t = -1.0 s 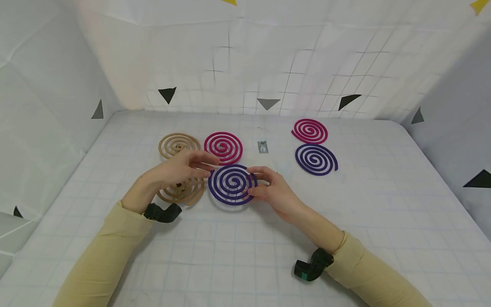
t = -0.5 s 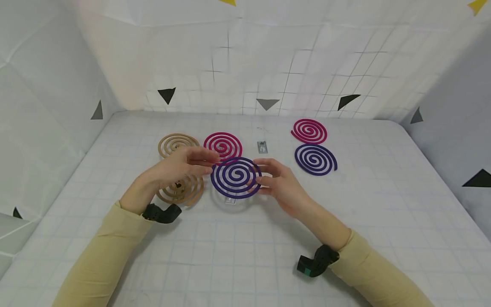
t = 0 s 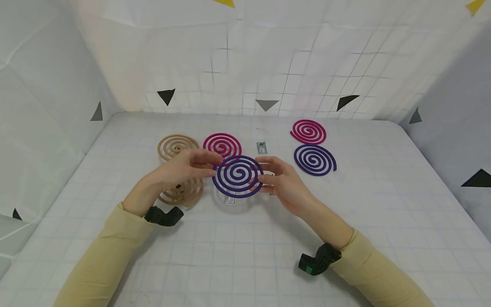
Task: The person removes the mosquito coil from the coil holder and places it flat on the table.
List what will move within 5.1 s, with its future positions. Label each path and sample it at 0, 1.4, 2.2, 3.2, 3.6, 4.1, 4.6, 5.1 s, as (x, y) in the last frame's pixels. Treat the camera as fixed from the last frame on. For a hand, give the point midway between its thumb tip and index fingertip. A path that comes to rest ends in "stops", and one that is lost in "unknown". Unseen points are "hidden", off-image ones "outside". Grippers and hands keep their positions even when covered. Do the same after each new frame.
purple mosquito coil: (239, 176) (302, 148) (320, 149) (322, 171) (322, 183) (323, 192) (323, 195) (323, 196)
left hand: (223, 168) (282, 139) (300, 143) (306, 162) (307, 171) (310, 177) stops
right hand: (262, 168) (328, 140) (347, 140) (346, 160) (345, 171) (344, 177) stops

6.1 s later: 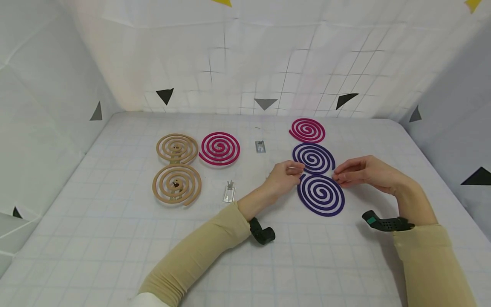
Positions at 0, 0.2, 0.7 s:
left hand: (307, 174) (307, 174) (281, 143)
right hand: (342, 175) (342, 175) (333, 130)

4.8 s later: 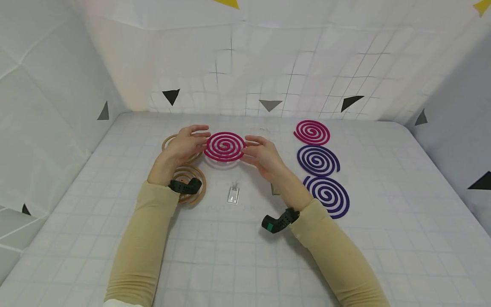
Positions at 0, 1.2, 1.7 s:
pink mosquito coil: (225, 147) (238, 132) hidden
left hand: (212, 132) (223, 126) unknown
right hand: (250, 143) (263, 129) unknown

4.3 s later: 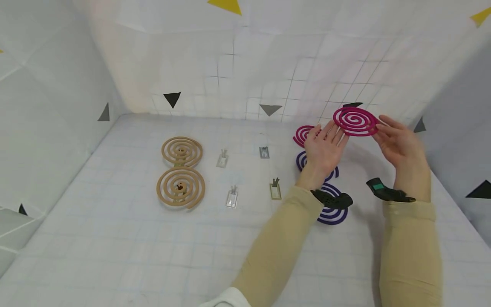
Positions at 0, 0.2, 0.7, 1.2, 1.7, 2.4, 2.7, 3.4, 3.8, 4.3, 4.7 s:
pink mosquito coil: (356, 121) (355, 127) (354, 136) (352, 138) (350, 142) stops
left hand: (333, 121) (335, 125) (340, 137) (341, 143) (343, 147) (345, 149) (345, 149) (344, 148) (344, 148) (344, 148) (339, 127)
right hand: (386, 117) (382, 122) (380, 132) (376, 134) (377, 138) (376, 140) (378, 142) (377, 142) (375, 142) (374, 141) (375, 121)

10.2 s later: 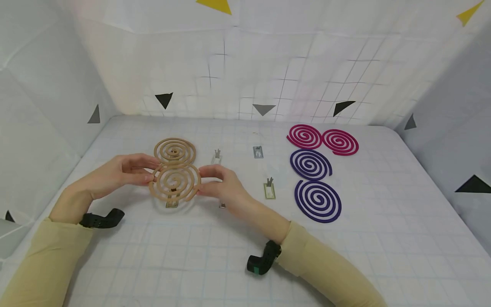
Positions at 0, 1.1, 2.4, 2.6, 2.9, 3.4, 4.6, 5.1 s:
tan mosquito coil: (175, 182) (203, 160) (295, 141) (305, 137) (319, 134) (332, 134) (354, 152) (352, 159)
left hand: (160, 171) (186, 156) (276, 136) (285, 132) (299, 128) (313, 130) (339, 149) (334, 156)
right hand: (203, 180) (232, 155) (324, 136) (334, 134) (349, 131) (361, 131) (381, 146) (381, 152)

